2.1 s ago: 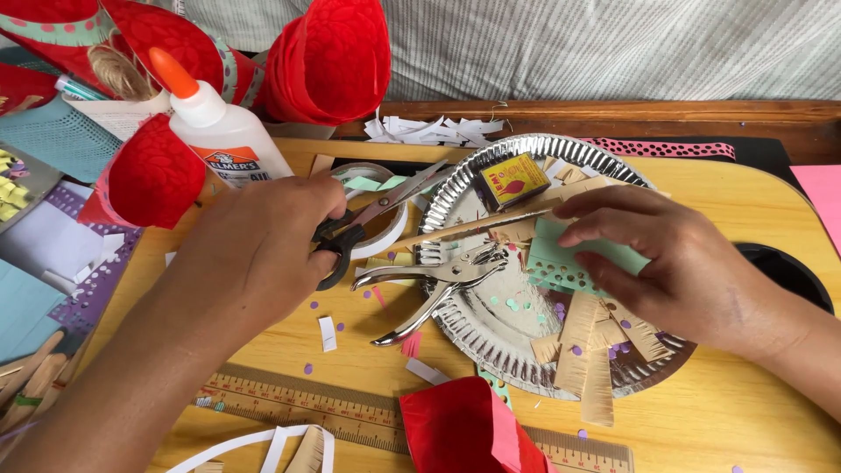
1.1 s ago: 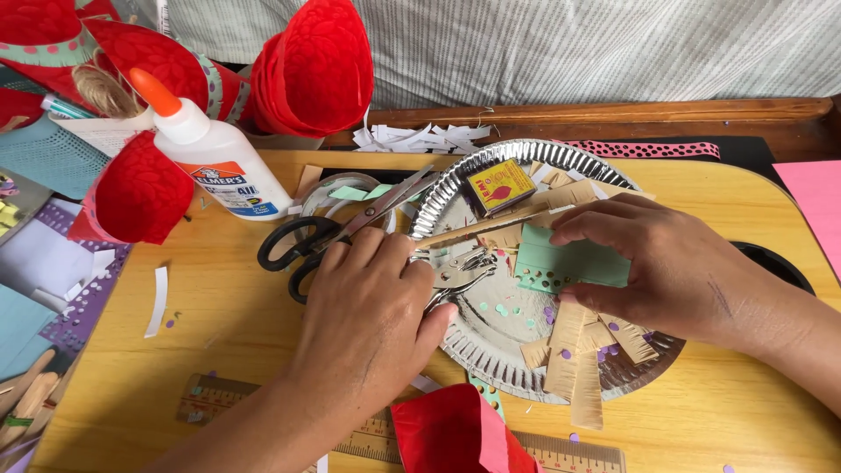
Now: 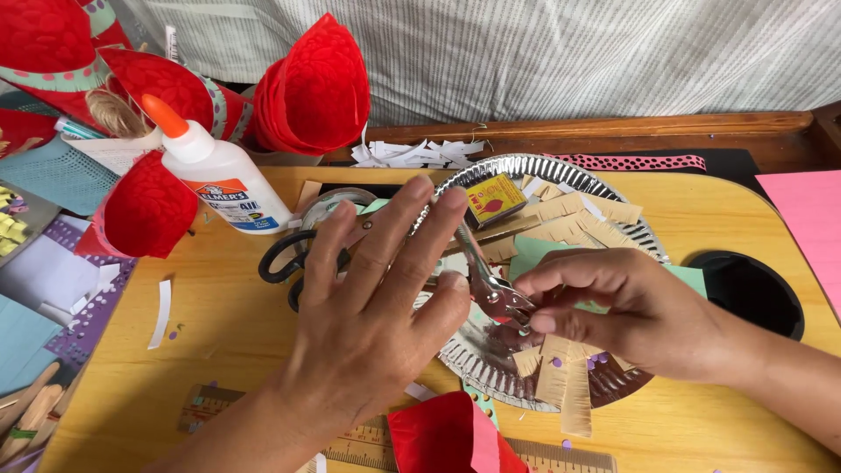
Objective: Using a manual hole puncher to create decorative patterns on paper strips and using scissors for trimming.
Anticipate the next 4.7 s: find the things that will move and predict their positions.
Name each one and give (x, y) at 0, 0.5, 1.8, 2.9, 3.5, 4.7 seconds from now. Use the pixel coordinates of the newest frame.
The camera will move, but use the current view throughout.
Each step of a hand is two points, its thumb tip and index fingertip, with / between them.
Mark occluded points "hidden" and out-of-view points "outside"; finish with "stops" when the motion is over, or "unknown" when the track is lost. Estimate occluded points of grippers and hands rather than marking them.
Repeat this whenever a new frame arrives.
metal hole puncher: (484, 282) (498, 256) (578, 271) (614, 197) (529, 293) (445, 263)
mint green paper sheet with punched edge: (598, 279) (650, 289) (639, 290) (534, 262) (647, 281) (566, 275)
left hand: (461, 268)/(441, 296) (502, 250)/(481, 214) (560, 291)/(562, 217) (536, 266)/(582, 230) (580, 318)/(654, 272) (464, 294)/(445, 312)
right hand: (539, 329)/(513, 306) (528, 311)/(526, 297) (525, 368)/(520, 368) (583, 238)/(577, 247) (544, 377)/(537, 374) (563, 321)/(601, 284)

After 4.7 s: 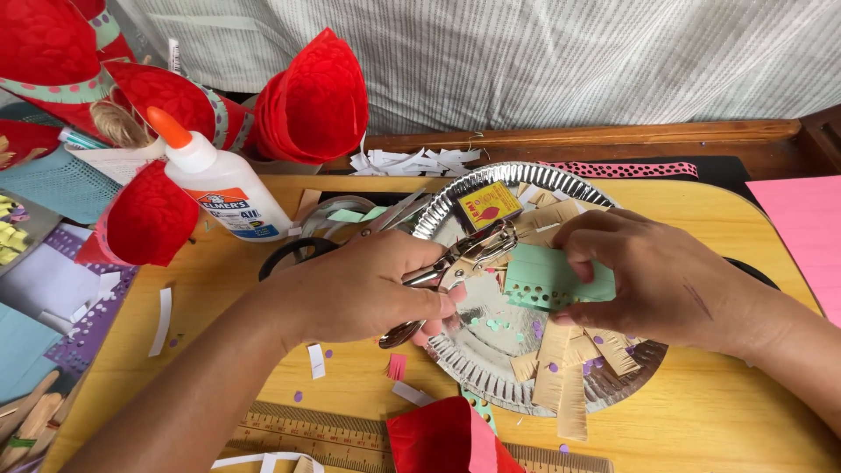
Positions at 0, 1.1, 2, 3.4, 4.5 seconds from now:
metal hole puncher: (443, 267) (453, 253) (489, 271) (478, 282) (486, 290)
mint green paper sheet with punched edge: (562, 279) (585, 251) (642, 204) (591, 225) (571, 235)
left hand: (462, 297)/(444, 315) (444, 304)/(434, 292) (433, 287)/(493, 237) (472, 312)/(455, 337) (464, 318)/(437, 326)
right hand: (560, 324)/(597, 287) (594, 253)/(584, 191) (583, 258)/(621, 223) (569, 274)/(554, 224) (551, 306)/(534, 245)

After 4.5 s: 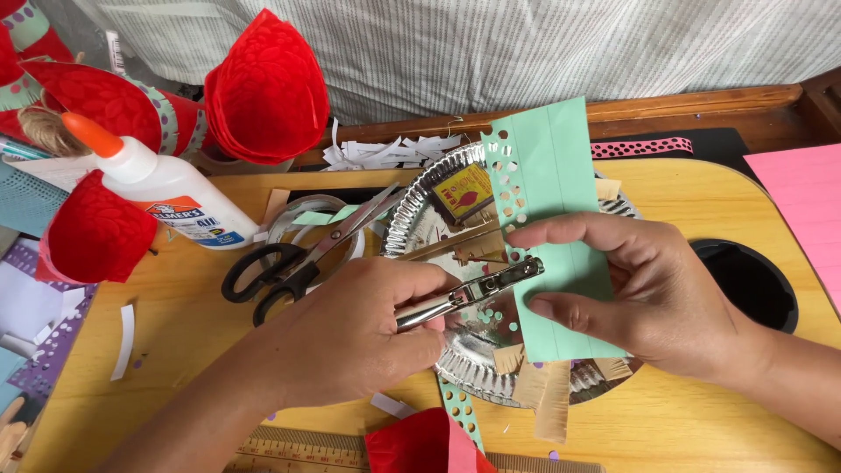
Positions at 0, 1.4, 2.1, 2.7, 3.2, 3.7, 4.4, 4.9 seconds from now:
metal hole puncher: (463, 296) (472, 299) (478, 281) (482, 282) (489, 301) (484, 300) (468, 282) (465, 279)
mint green paper sheet with punched edge: (555, 230) (559, 234) (593, 218) (603, 242) (586, 265) (585, 249) (561, 223) (579, 211)
left hand: (441, 328)/(410, 340) (467, 325)/(434, 335) (435, 309)/(440, 288) (444, 280)/(441, 283) (460, 321)/(459, 298) (466, 323)/(459, 296) (468, 309)/(413, 322) (463, 309)/(406, 320)
right hand: (535, 309)/(514, 243) (531, 301)/(516, 245) (550, 298)/(676, 88) (533, 293)/(514, 283) (542, 301)/(531, 310) (532, 287)/(498, 251) (555, 267)/(525, 255) (566, 261)/(546, 239)

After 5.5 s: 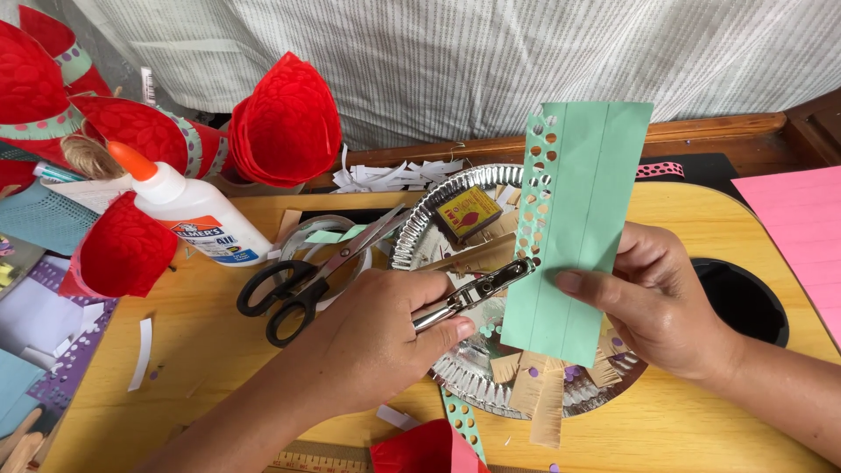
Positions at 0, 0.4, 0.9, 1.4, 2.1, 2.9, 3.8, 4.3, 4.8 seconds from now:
mint green paper sheet with punched edge: (574, 230) (577, 229) (577, 229) (629, 244) (597, 257) (573, 222) (541, 235) (545, 233) (556, 241)
left hand: (466, 324)/(413, 334) (471, 324)/(419, 335) (473, 323)/(416, 324) (456, 277)/(433, 295) (455, 329)/(449, 297) (463, 311)/(408, 321) (415, 303)/(433, 284) (427, 296)/(433, 288) (437, 307)/(446, 290)
right hand: (561, 283)/(550, 272) (561, 282)/(550, 268) (569, 275)/(555, 250) (532, 298)/(518, 252) (532, 288)/(514, 281) (550, 274)/(527, 259) (554, 274)/(575, 282) (560, 268)/(574, 277) (564, 272)/(572, 273)

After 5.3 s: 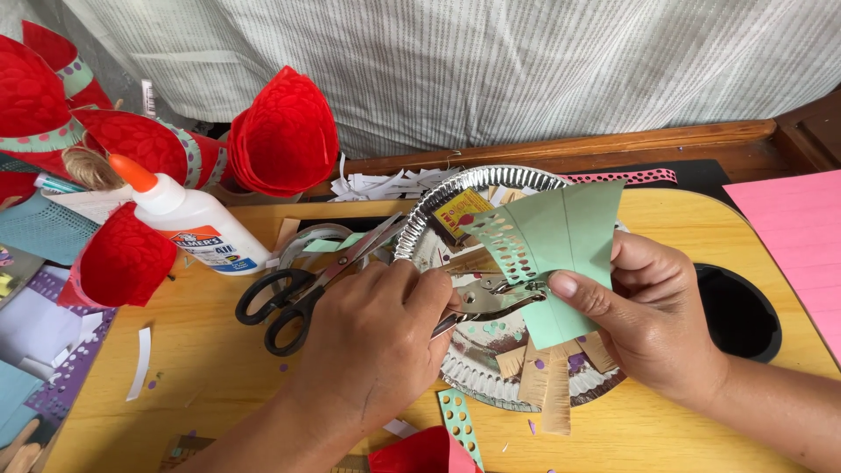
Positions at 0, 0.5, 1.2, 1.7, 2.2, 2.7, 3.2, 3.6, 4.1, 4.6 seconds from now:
metal hole puncher: (473, 301) (473, 301) (476, 311) (474, 321) (471, 319) (476, 316) (466, 302) (461, 290) stops
mint green paper sheet with punched edge: (555, 255) (557, 258) (560, 270) (554, 297) (552, 278) (557, 253) (560, 215) (596, 212) (595, 216) (596, 222)
left hand: (438, 332)/(437, 306) (441, 330)/(438, 305) (438, 341)/(436, 313) (458, 345)/(446, 321) (473, 344)/(447, 319) (476, 340)/(436, 336) (452, 329)/(435, 306) (428, 306)/(418, 301) (428, 319)/(423, 296) (429, 322)/(424, 298)
right hand: (560, 282)/(571, 286) (557, 285)/(548, 260) (521, 316)/(492, 295) (523, 312)/(521, 334) (521, 297)/(508, 300) (519, 301)/(501, 293) (562, 261)/(523, 276) (572, 267)/(544, 271) (563, 270)/(555, 311) (565, 272)/(565, 320)

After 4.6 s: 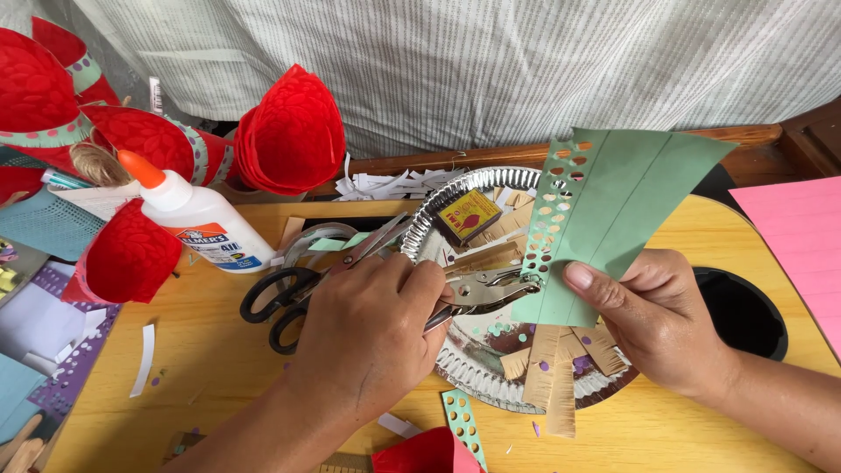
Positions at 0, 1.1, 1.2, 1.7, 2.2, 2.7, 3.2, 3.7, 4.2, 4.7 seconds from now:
metal hole puncher: (467, 293) (475, 322) (475, 314) (474, 305) (470, 300) (473, 304) (465, 292) (476, 305) stops
mint green paper sheet with punched edge: (605, 223) (588, 293) (584, 287) (592, 272) (607, 239) (598, 240) (623, 221) (605, 240) (619, 230) (614, 234)
left hand: (434, 321)/(431, 297) (466, 350)/(448, 317) (462, 347)/(444, 311) (450, 338)/(438, 311) (440, 327)/(426, 303) (449, 326)/(435, 300) (444, 319)/(435, 294) (457, 334)/(446, 309) (457, 334)/(448, 307) (451, 339)/(448, 308)
right hand: (572, 273)/(571, 321) (528, 311)/(565, 342) (525, 310)/(513, 334) (527, 301)/(512, 289) (549, 275)/(514, 249) (549, 275)/(509, 258) (569, 258)/(520, 251) (551, 279)/(507, 263) stops

